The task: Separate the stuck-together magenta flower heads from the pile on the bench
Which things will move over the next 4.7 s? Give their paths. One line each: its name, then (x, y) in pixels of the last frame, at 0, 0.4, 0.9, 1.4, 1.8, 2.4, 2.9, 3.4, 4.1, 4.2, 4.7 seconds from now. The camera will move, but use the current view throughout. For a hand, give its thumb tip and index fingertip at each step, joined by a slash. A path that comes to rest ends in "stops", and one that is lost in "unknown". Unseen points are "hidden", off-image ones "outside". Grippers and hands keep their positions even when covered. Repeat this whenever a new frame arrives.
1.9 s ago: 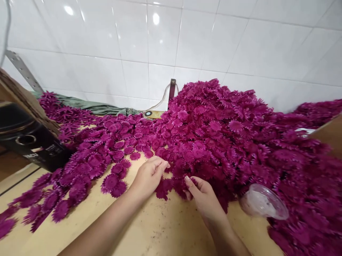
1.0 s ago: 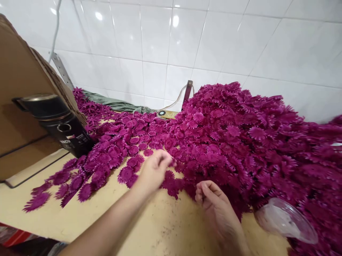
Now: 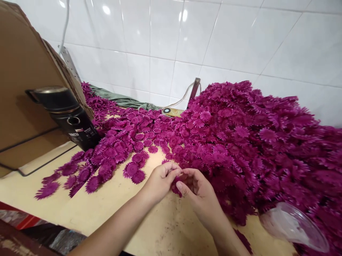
small clump of magenta flower heads: (179, 179) (177, 178) (173, 174) (204, 182) (178, 173) (185, 184) hidden hidden hidden hidden hidden
left hand: (181, 170)/(182, 175) (176, 169)/(182, 169) (172, 161)/(174, 164) (154, 146)/(158, 146) (179, 170)/(177, 158) (165, 159)/(171, 158) (160, 144)/(165, 143) (155, 134)/(157, 134) (184, 163)/(189, 166) (186, 163)/(189, 166) (189, 170)/(194, 163)
right hand: (178, 182)/(180, 175) (179, 182)/(177, 174) (174, 179)/(174, 183) (198, 182)/(199, 184) (176, 178)/(175, 171) (181, 186)/(192, 198) (202, 187)/(197, 177) (197, 191)/(192, 189) (182, 167)/(178, 168) (186, 167)/(182, 167) (193, 161)/(188, 173)

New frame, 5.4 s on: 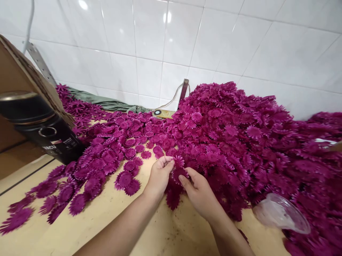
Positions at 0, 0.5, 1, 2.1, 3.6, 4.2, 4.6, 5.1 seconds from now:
stack of magenta flower heads: (178, 168) (196, 178) (192, 177) (160, 182) (171, 177) (171, 177) (169, 177) (162, 169)
magenta flower head: hidden hidden hidden (214, 156) (178, 167) hidden hidden hidden
left hand: (178, 162)/(176, 162) (164, 164)/(166, 157) (199, 184)/(194, 173) (168, 172)/(158, 184) (174, 169)/(172, 166) (176, 171)/(176, 163) (176, 169)/(175, 171) (169, 164)/(166, 163)
right hand: (180, 174)/(177, 176) (195, 179)/(190, 174) (197, 169)/(196, 181) (211, 150)/(208, 153) (179, 164)/(177, 167) (180, 163)/(179, 160) (170, 164)/(169, 159) (178, 165)/(178, 150)

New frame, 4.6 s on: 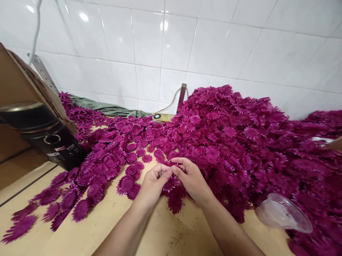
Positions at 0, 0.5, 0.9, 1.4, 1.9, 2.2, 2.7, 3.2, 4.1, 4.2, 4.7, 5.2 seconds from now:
stack of magenta flower heads: (170, 180) (163, 172) (162, 172) (167, 175) (167, 175) (167, 176) (168, 178) (167, 177) (170, 180) (170, 178) (169, 176) (170, 179)
left hand: (177, 172)/(176, 174) (170, 167)/(166, 166) (167, 166)/(166, 160) (171, 169)/(170, 163) (166, 165)/(164, 169) (170, 169)/(166, 159) (173, 170)/(171, 176) (172, 169)/(167, 173) (176, 173)/(174, 175) (174, 171)/(172, 174) (172, 169)/(171, 167) (174, 170)/(173, 167)
right hand: (170, 167)/(170, 162) (178, 168)/(178, 153) (179, 159)/(182, 165) (175, 165)/(177, 168) (172, 165)/(182, 177) (184, 165)/(187, 171) (177, 160)/(185, 174) (177, 159)/(184, 172) (169, 164)/(180, 174) (169, 165)/(180, 175) (184, 160)/(189, 152) (172, 176)/(172, 180)

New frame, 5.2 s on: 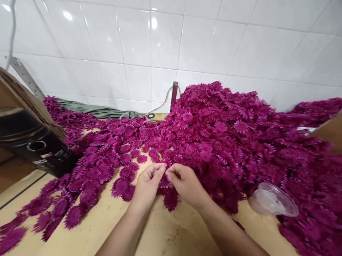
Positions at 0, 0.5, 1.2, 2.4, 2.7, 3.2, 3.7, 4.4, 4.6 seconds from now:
magenta flower head: hidden hidden hidden (192, 147) (163, 167) hidden hidden hidden hidden
left hand: (168, 169)/(167, 166) (171, 171)/(167, 177) (166, 166)/(162, 179) (169, 170)/(167, 176) (167, 168)/(159, 179) (167, 169)/(159, 179) (161, 163)/(156, 178) (166, 168)/(159, 177) (166, 166)/(154, 180)
right hand: (166, 174)/(167, 178) (177, 159)/(176, 157) (163, 175)/(163, 176) (192, 146)/(190, 146) (166, 166)/(166, 166) (182, 151)/(181, 155) (160, 174)/(160, 176) (161, 173)/(162, 169) (159, 180)/(158, 175)

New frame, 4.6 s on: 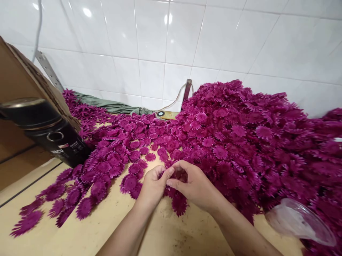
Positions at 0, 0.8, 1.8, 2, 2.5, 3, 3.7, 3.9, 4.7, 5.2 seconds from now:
left hand: (177, 168)/(164, 181) (175, 166)/(168, 180) (175, 166)/(171, 181) (179, 170)/(172, 181) (180, 172)/(179, 180) (178, 171)/(176, 180) (176, 170)/(172, 180) (176, 173)/(174, 181) (176, 169)/(172, 180) (173, 167)/(171, 174)
right hand: (169, 181)/(168, 176) (172, 176)/(171, 178) (174, 171)/(174, 174) (189, 154)/(188, 158) (177, 175)/(174, 171) (181, 162)/(174, 166) (172, 171)/(170, 166) (173, 173)/(168, 171) (176, 170)/(174, 171) (173, 176)/(180, 176)

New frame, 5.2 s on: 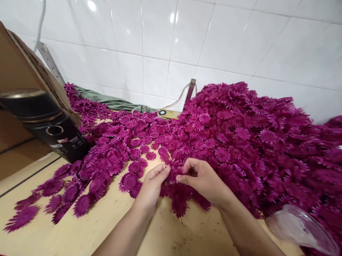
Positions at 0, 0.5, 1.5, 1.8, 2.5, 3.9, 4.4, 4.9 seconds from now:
magenta flower head: hidden hidden hidden hidden hidden (206, 148) (176, 176) hidden
left hand: (175, 168)/(172, 174) (177, 169)/(174, 173) (177, 168)/(168, 180) (173, 165)/(167, 180) (178, 168)/(167, 182) (173, 166)/(166, 181) (178, 168)/(167, 184) (180, 170)/(177, 176)
right hand: (175, 177)/(182, 177) (200, 158)/(200, 154) (194, 162)/(195, 152) (169, 176)/(169, 177) (175, 173)/(175, 175) (204, 148)/(206, 150) (173, 179)/(170, 177) (209, 152)/(207, 147)

